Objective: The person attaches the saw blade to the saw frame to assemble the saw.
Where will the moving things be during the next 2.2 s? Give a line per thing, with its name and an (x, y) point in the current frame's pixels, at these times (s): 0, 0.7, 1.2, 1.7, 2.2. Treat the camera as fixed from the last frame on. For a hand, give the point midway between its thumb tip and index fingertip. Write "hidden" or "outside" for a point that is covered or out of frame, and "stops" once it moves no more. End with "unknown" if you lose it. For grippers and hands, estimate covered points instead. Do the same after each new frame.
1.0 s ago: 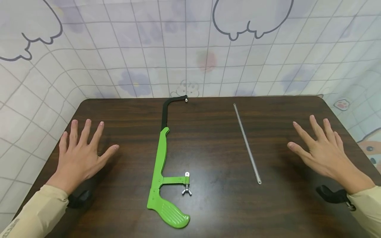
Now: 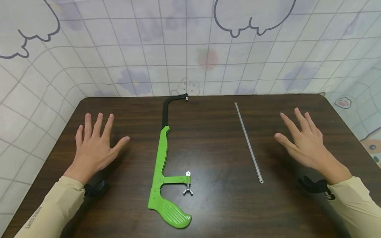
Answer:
right hand: (275, 123) (266, 122) (260, 124) (255, 126) (251, 131)

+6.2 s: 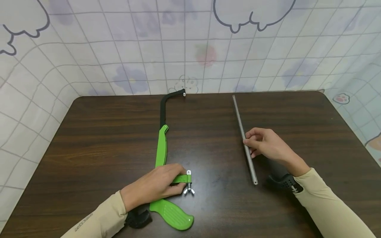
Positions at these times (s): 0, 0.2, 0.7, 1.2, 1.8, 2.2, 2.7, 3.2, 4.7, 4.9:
thin metal saw blade: (244, 138) (237, 134) (222, 130) (213, 128) (208, 129) (200, 129) (194, 128) (193, 130) (188, 130) (188, 130)
right hand: (241, 140) (235, 137) (220, 133) (211, 132) (206, 132) (199, 131) (194, 129) (192, 130) (188, 133) (187, 133)

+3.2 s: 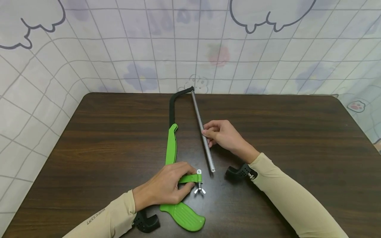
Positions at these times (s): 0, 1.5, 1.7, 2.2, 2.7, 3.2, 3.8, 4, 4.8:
right hand: (201, 130) (197, 133) stops

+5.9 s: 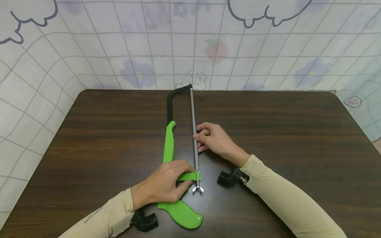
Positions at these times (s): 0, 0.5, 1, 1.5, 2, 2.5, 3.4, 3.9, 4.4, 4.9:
right hand: (194, 132) (193, 132) (195, 130) (198, 132) (204, 141) (206, 153) (206, 173) (207, 178) stops

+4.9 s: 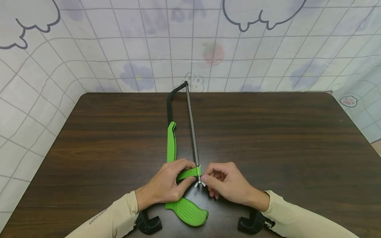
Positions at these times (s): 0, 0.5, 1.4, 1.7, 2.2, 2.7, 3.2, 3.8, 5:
right hand: (204, 179) (203, 182) (202, 183) (202, 184) (202, 184) (202, 185) stops

